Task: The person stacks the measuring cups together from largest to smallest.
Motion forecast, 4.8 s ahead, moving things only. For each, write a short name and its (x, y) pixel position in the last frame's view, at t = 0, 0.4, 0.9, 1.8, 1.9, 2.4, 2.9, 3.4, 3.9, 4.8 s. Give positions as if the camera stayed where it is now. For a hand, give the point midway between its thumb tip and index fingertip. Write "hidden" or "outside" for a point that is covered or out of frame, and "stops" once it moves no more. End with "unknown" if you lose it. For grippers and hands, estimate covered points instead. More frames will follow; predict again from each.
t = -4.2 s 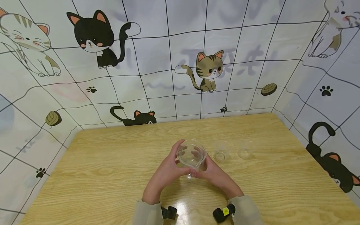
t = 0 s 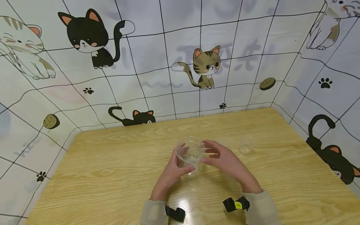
right hand: (204, 150) (214, 137) (222, 134) (225, 138) (226, 138) (226, 139) (224, 141) stops

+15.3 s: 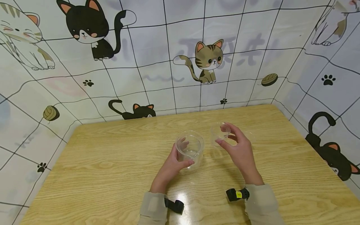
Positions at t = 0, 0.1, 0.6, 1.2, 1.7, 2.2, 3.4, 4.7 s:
small clear measuring cup: (220, 134) (220, 134) (220, 133) (217, 132) (216, 131) (211, 133) (203, 136) (194, 143)
right hand: (222, 132) (223, 132) (223, 131) (221, 130) (220, 130) (214, 132) (208, 135) (198, 140)

